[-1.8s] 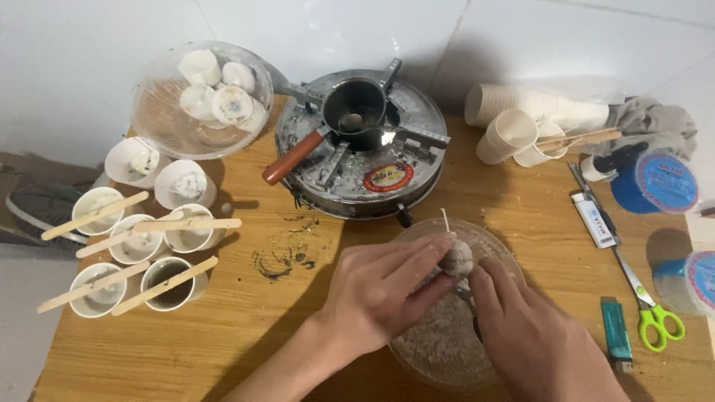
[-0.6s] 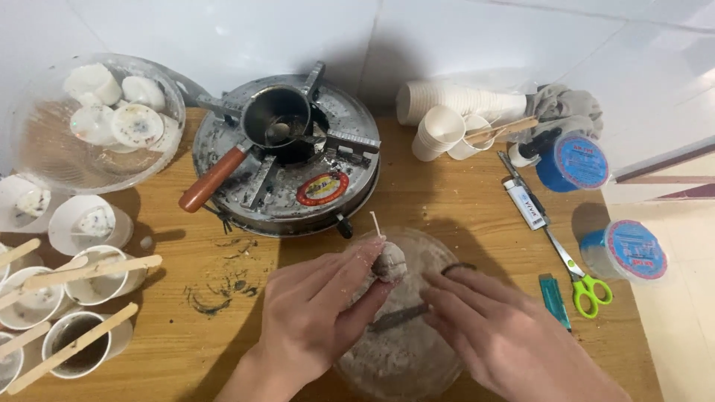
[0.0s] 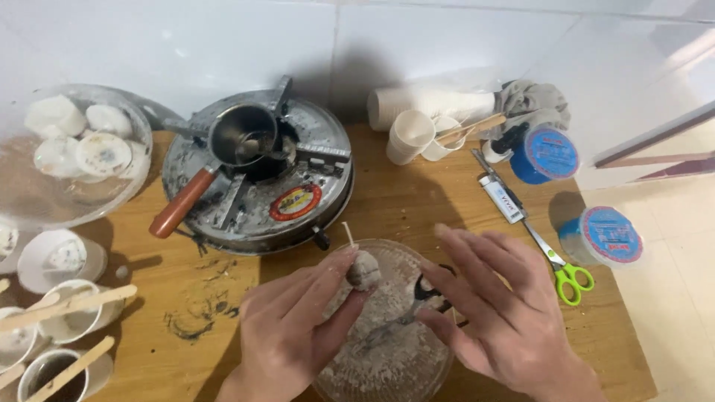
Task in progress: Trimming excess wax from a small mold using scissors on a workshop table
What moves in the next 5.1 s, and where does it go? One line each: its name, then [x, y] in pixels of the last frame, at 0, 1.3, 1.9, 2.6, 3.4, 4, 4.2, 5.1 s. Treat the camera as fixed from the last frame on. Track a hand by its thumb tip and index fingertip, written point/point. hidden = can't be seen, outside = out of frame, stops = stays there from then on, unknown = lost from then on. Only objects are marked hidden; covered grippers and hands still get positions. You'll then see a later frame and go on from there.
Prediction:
small grey wax candle with wick: [362, 270] [372, 292] [377, 318] [356, 290] [366, 290] [367, 286] [381, 299] [376, 290]
metal utility knife: [497, 182] [483, 184] [565, 193] [520, 210] [456, 284] [420, 314] [416, 270] [402, 296]
left hand: [362, 289]/[345, 260] [379, 310]/[365, 276] [380, 342]/[374, 284] [351, 294]/[366, 270] [388, 307]/[367, 263] [387, 310]/[377, 266] [394, 327]/[391, 281] [386, 316]/[380, 270]
right hand: [425, 315]/[431, 273] [488, 210]/[503, 216] [559, 238]/[557, 212] [544, 243]/[526, 288] [464, 307]/[424, 284] [446, 315]/[415, 271] [447, 277]/[404, 254] [399, 311]/[383, 263]

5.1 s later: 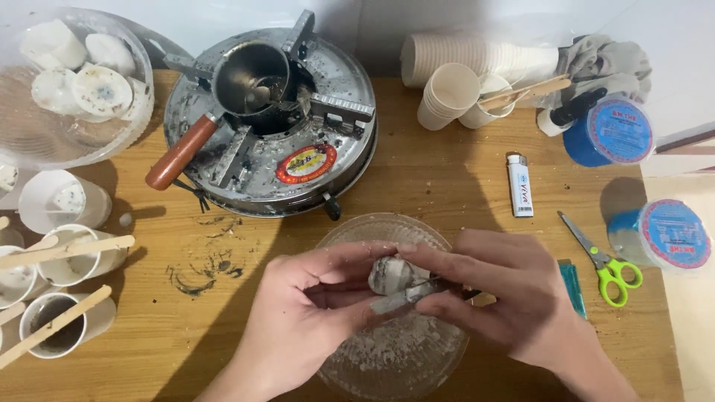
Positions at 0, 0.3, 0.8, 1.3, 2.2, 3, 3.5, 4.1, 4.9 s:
small grey wax candle with wick: [392, 276] [391, 278] [391, 284] [393, 281] [393, 286] [392, 284] [395, 292] stops
left hand: [400, 307]/[400, 254] [401, 306]/[398, 251] [398, 310]/[392, 256] [397, 309]/[390, 259] [393, 307]/[392, 264] [404, 307]/[388, 264] [400, 313]/[391, 270] stops
right hand: [416, 303]/[404, 246] [417, 303]/[406, 247] [410, 308]/[403, 255] [418, 299]/[415, 247] [421, 305]/[404, 259] [425, 296]/[406, 262] stops

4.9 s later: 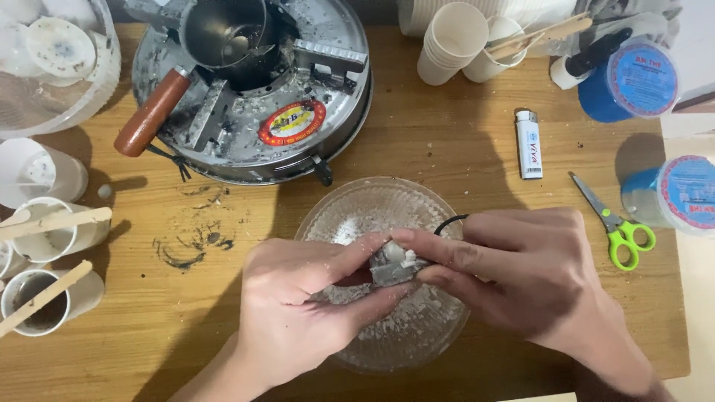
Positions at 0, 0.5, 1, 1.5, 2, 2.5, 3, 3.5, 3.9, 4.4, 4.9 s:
small grey wax candle with wick: [391, 258] [391, 258] [396, 261] [394, 262] [396, 265] [396, 268] stops
metal utility knife: [414, 269] [415, 268] [423, 270] [427, 273] [420, 274] [418, 275] [430, 281] [424, 276] stops
left hand: [408, 285]/[388, 240] [410, 287]/[392, 237] [410, 282]/[397, 243] [397, 278]/[389, 235] [412, 287]/[398, 241] [413, 285]/[393, 240] [414, 295]/[393, 247] [413, 292]/[388, 251] [414, 290]/[392, 255] [407, 282]/[390, 243] [409, 287]/[389, 244]
right hand: [422, 269]/[404, 232] [427, 270]/[406, 234] [435, 274]/[406, 234] [435, 280]/[411, 236] [425, 274]/[405, 238] [427, 268]/[406, 234] [438, 286]/[409, 239] [427, 280]/[404, 235] [431, 273]/[403, 236] [427, 287]/[398, 233] [428, 276]/[400, 233]

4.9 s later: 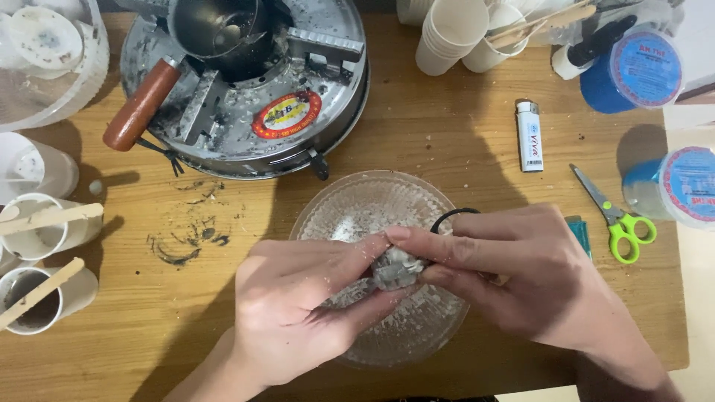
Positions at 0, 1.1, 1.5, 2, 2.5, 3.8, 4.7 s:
metal utility knife: [419, 271] [429, 280] [422, 275] [421, 273] [433, 276] [436, 276] [492, 329]
left hand: [406, 285]/[385, 241] [405, 284]/[377, 245] [409, 291]/[383, 246] [408, 286]/[389, 245] [408, 294]/[395, 241] [407, 290]/[385, 239] [417, 301]/[411, 245]
right hand: [425, 273]/[397, 229] [428, 292]/[394, 233] [427, 278]/[398, 231] [426, 269]/[397, 233] [447, 279]/[408, 232] [440, 290]/[407, 228] [499, 345]/[428, 277]

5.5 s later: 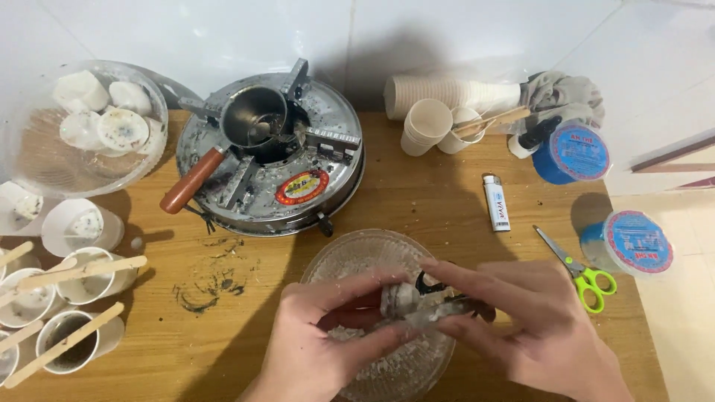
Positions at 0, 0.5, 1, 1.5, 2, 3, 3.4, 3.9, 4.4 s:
metal utility knife: [445, 310] [429, 315] [424, 309] [416, 304] [424, 311] [409, 300] [404, 300] [408, 302] [417, 315]
left hand: [408, 331]/[408, 280] [403, 322]/[405, 279] [394, 317]/[392, 280] [401, 315]/[388, 275] [395, 319]/[385, 278] [397, 311]/[379, 279] [394, 309]/[380, 283] [400, 314]/[384, 289] [396, 323]/[383, 296]
right hand: [435, 326]/[425, 269] [415, 326]/[399, 273] [414, 317]/[402, 276] [416, 304]/[400, 272] [411, 320]/[399, 273] [408, 305]/[391, 273] [406, 302]/[385, 271] [412, 305]/[392, 276] [409, 322]/[388, 280]

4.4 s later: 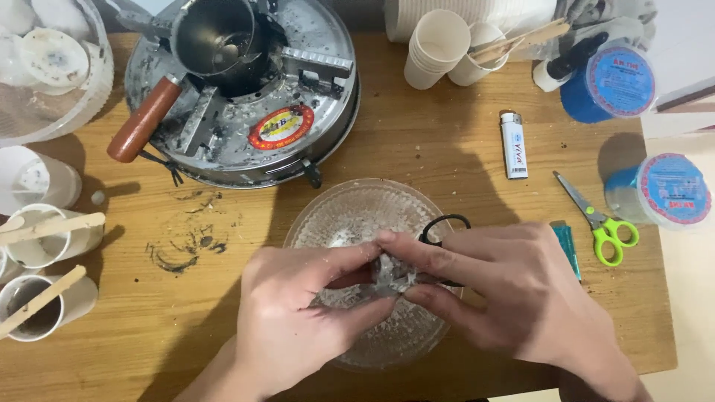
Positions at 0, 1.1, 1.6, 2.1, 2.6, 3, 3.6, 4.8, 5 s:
small grey wax candle with wick: [392, 272] [396, 268] [401, 269] [399, 276] [399, 281] [406, 288] [405, 290] [404, 288] [404, 283]
metal utility knife: [417, 280] [412, 266] [417, 261] [431, 292] [419, 280] [439, 298] [434, 305] [428, 290] [444, 293]
left hand: [393, 288]/[376, 259] [405, 274]/[381, 254] [415, 274]/[378, 261] [409, 292]/[370, 265] [408, 288]/[373, 266] [405, 304]/[385, 259] [398, 310]/[388, 263] [410, 307]/[390, 266] [406, 304]/[395, 264]
right hand: [407, 288]/[383, 241] [413, 275]/[393, 234] [426, 279]/[403, 226] [412, 305]/[400, 236] [423, 296]/[395, 241] [429, 313]/[402, 250] [431, 306]/[400, 256] [437, 289]/[402, 255] [443, 303]/[406, 248]

